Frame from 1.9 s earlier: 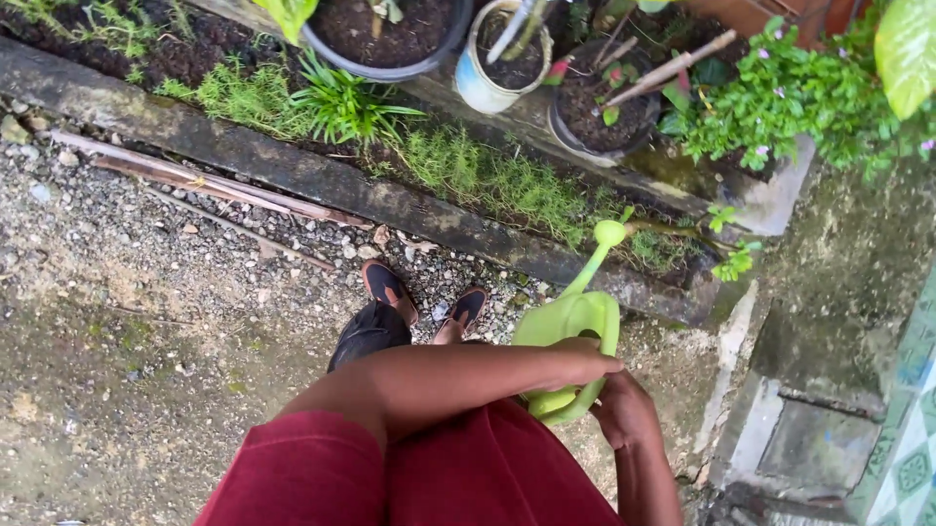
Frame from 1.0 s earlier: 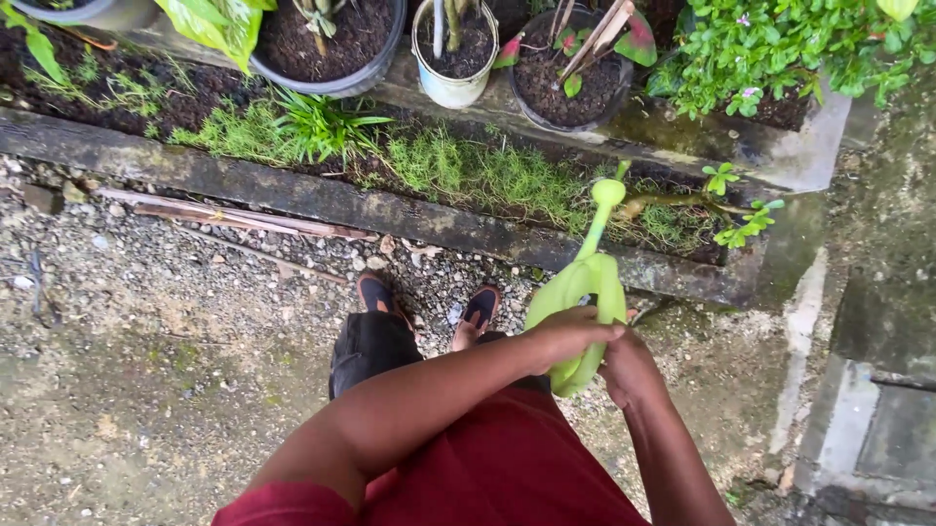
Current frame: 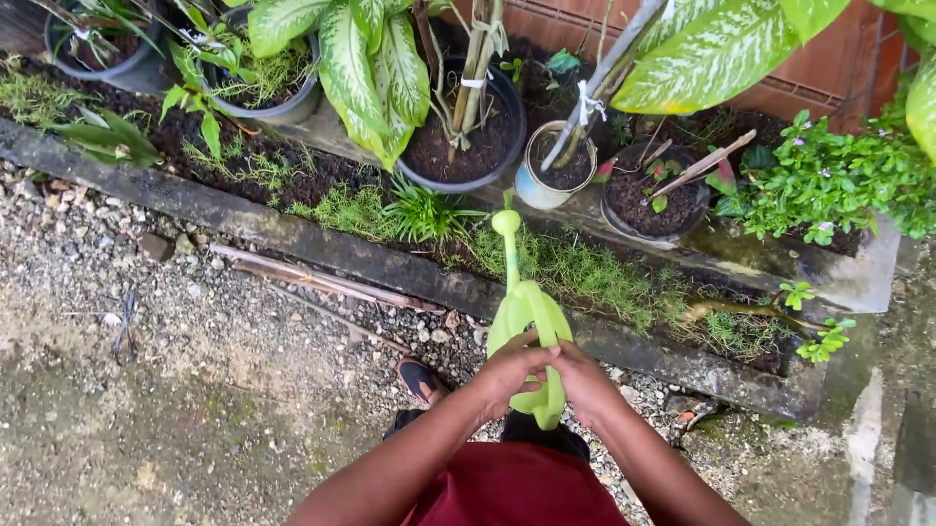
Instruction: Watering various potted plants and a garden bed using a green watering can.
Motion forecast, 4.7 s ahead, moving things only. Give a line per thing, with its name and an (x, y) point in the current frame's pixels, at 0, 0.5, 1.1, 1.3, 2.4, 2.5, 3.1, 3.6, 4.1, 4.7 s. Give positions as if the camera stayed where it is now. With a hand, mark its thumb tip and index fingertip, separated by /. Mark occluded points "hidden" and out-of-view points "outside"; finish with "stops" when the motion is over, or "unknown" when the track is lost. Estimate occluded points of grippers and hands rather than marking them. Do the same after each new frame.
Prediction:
green watering can: (528, 330) (557, 341) (519, 343) (495, 337) (448, 304) (463, 303) (461, 296) (358, 282) (301, 278) (311, 279)
left hand: (559, 349)/(537, 338) (602, 361)/(583, 345) (556, 359)/(560, 366) (518, 348)/(527, 354) (458, 323)/(450, 305) (468, 324)/(469, 315) (464, 316)/(466, 312) (364, 301)/(361, 304) (311, 297)/(318, 293) (322, 289)/(340, 278)
right hand: (556, 343)/(550, 348) (578, 340)/(568, 354) (531, 360)/(529, 351) (500, 353)/(498, 346) (451, 339)/(456, 315) (462, 342)/(461, 320) (455, 327)/(452, 306) (365, 317)/(369, 293) (317, 322)/(324, 305) (310, 302)/(343, 279)

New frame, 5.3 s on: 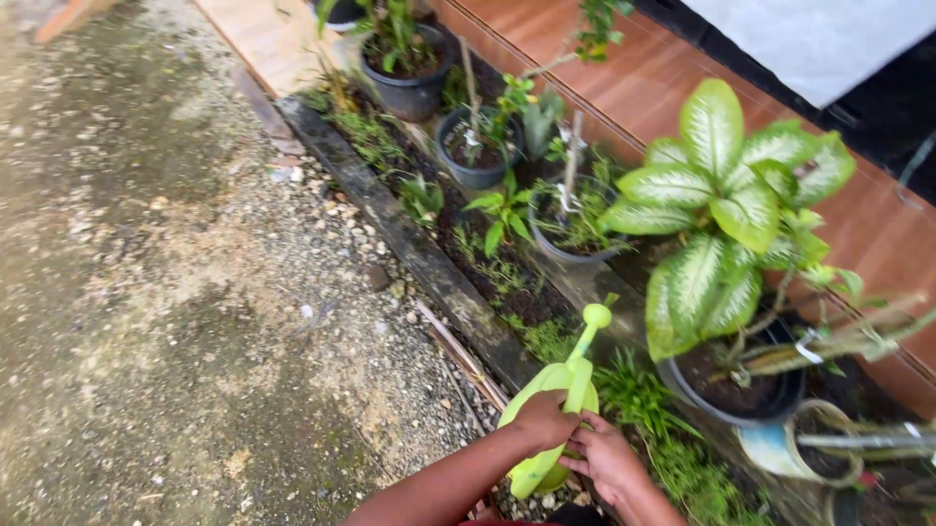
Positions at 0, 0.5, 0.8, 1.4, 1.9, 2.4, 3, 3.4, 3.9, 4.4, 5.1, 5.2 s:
green watering can: (553, 408) (514, 360) (538, 359) (510, 312) (481, 276) (503, 311) (563, 358) (543, 340) (564, 362) (635, 416) (568, 361) (558, 350)
left hand: (577, 416)/(564, 390) (552, 366)/(542, 339) (564, 368)/(561, 358) (527, 328)/(537, 305) (479, 284)/(495, 284) (492, 316)/(507, 321) (543, 366)/(555, 357) (531, 348)/(542, 337) (554, 368)/(569, 368) (613, 416)/(627, 412) (559, 365)/(567, 356) (550, 353)/(555, 343)
right hand: (571, 428)/(569, 413) (547, 371)/(545, 360) (561, 369)/(562, 358) (527, 341)/(535, 333) (463, 293)/(467, 283) (472, 322)/(478, 311) (538, 346)/(543, 352) (521, 330)/(525, 337) (537, 359)/(540, 354) (613, 395)/(611, 400) (549, 346)/(545, 356) (536, 337)/(535, 348)

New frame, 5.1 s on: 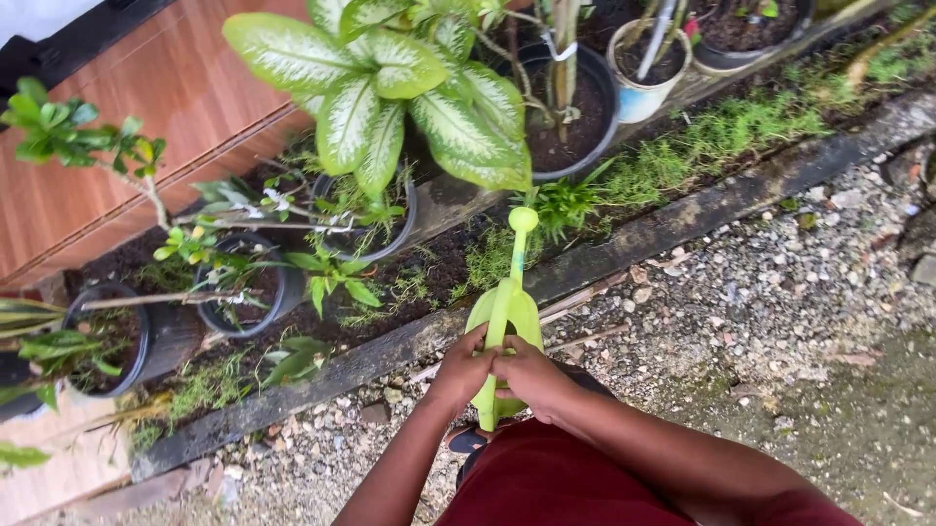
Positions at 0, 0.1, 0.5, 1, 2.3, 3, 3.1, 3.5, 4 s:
green watering can: (502, 332) (488, 336) (438, 358) (459, 346) (318, 451) (311, 456) (318, 446) (351, 400) (334, 385)
left hand: (503, 349)/(497, 325) (488, 355)/(480, 332) (444, 375)/(435, 354) (468, 366)/(464, 337) (325, 456)/(330, 433) (320, 460)/(323, 437) (327, 454)/(329, 430) (352, 421)/(365, 397) (329, 399)/(331, 382)
right hand: (480, 356)/(490, 349) (467, 363)/(480, 354) (425, 395)/(433, 381) (437, 385)/(452, 366) (303, 488)/(326, 456) (298, 493)/(323, 455) (304, 482)/(331, 446) (348, 434)/(352, 411) (312, 424)/(336, 392)

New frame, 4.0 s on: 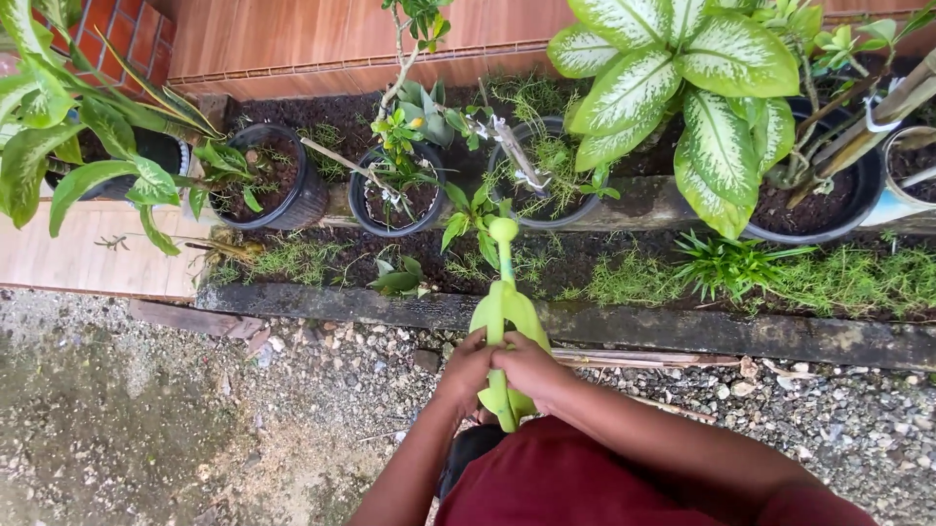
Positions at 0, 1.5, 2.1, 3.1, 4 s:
green watering can: (507, 333) (456, 329) (467, 335) (527, 332) (525, 335)
left hand: (506, 345)/(499, 328) (457, 340)/(448, 325) (470, 348)/(465, 329) (525, 355)/(538, 331) (529, 353)/(525, 324)
right hand: (482, 359)/(497, 339) (433, 352)/(443, 337) (449, 359)/(467, 340) (521, 361)/(514, 345) (513, 362)/(526, 342)

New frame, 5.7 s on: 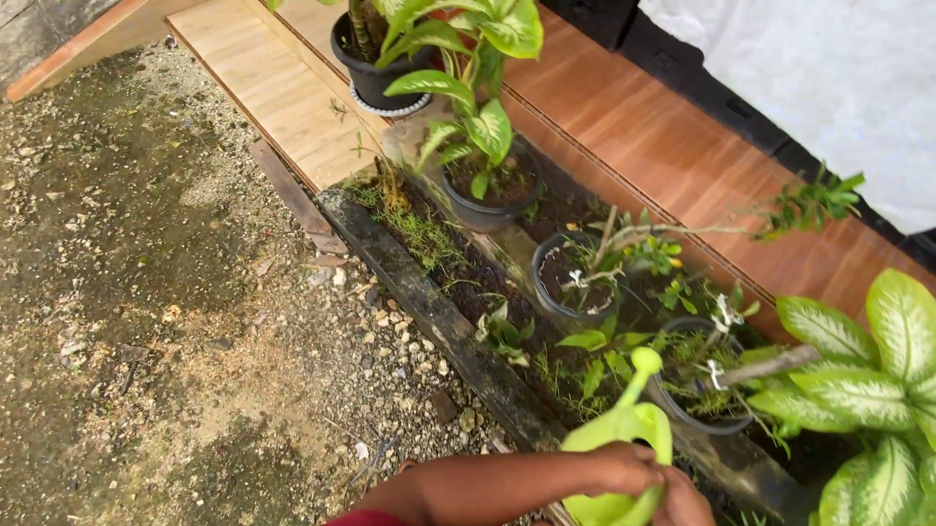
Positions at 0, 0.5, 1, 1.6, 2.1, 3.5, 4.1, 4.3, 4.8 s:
green watering can: (614, 454) (589, 404) (567, 360) (553, 317) (570, 326) (492, 300) (489, 292) (467, 268) (461, 257)

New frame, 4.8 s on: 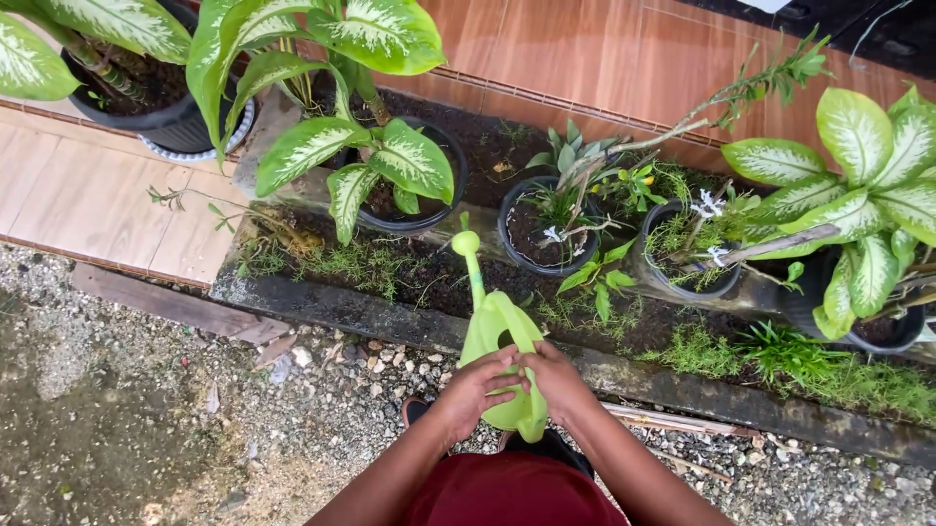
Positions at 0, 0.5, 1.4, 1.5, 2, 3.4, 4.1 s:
green watering can: (503, 352) (586, 365) (446, 346) (438, 348) (493, 371) (502, 366) (512, 371)
left hand: (512, 360)/(518, 348) (604, 371)/(605, 361) (459, 352)/(471, 336) (454, 351)/(466, 336) (518, 370)/(530, 362) (533, 372)/(523, 361) (524, 354)/(512, 330)
right hand: (520, 357)/(519, 355) (609, 367)/(598, 369) (491, 337)/(490, 330) (484, 339)/(483, 332) (534, 379)/(527, 371) (521, 386)/(527, 357) (528, 378)/(538, 362)

